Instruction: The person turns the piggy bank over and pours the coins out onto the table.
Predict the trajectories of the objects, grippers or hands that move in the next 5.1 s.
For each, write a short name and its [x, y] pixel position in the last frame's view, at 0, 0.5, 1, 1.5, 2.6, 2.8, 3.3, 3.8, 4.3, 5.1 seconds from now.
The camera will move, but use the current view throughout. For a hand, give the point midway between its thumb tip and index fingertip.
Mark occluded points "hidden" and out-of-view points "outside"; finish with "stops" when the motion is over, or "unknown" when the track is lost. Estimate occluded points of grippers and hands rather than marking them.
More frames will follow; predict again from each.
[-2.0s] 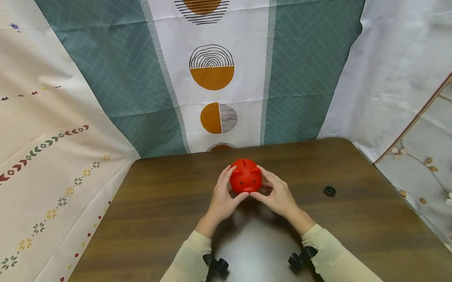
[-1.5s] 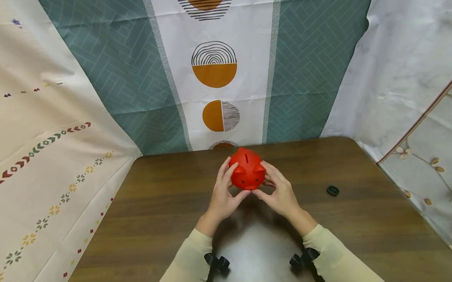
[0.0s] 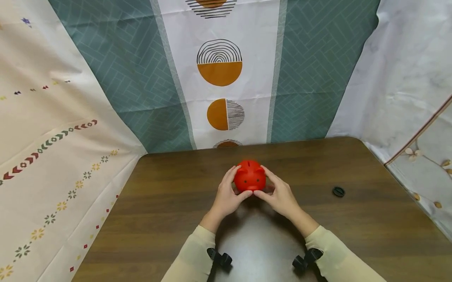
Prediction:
red piggy bank: [250, 177] [250, 176] [250, 168] [250, 177] [253, 169] [252, 175] [252, 170] [251, 176] [251, 166] [251, 167]

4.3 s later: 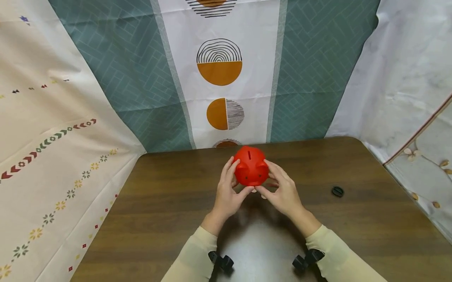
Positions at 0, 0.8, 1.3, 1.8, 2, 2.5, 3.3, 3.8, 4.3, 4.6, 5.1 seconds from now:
red piggy bank: [251, 166] [251, 166] [250, 174] [251, 174] [250, 173] [251, 164] [251, 166] [251, 175] stops

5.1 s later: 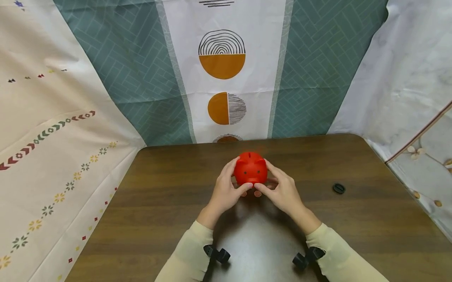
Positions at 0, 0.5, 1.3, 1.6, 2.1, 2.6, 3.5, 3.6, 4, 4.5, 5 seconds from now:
red piggy bank: [251, 169] [251, 171] [251, 167] [252, 166] [250, 166] [251, 165] [251, 165] [252, 167] [251, 164] [251, 170] [254, 159]

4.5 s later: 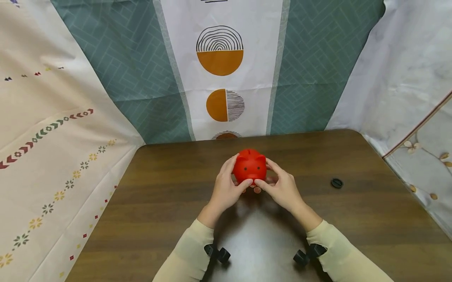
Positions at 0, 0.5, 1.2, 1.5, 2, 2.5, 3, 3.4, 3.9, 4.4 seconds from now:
red piggy bank: [250, 166] [252, 156] [253, 156] [251, 161] [250, 166] [249, 167] [250, 159] [249, 169] [250, 163] [250, 169]

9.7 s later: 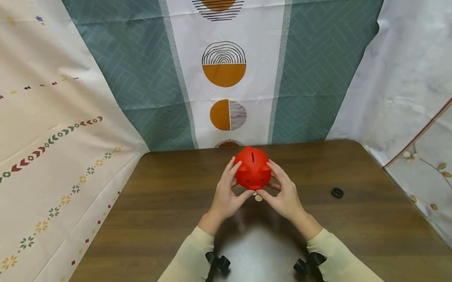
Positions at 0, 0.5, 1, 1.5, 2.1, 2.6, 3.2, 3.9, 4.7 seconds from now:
red piggy bank: [253, 168] [252, 179] [252, 176] [252, 170] [252, 179] [251, 173] [252, 168] [252, 175] [251, 172]

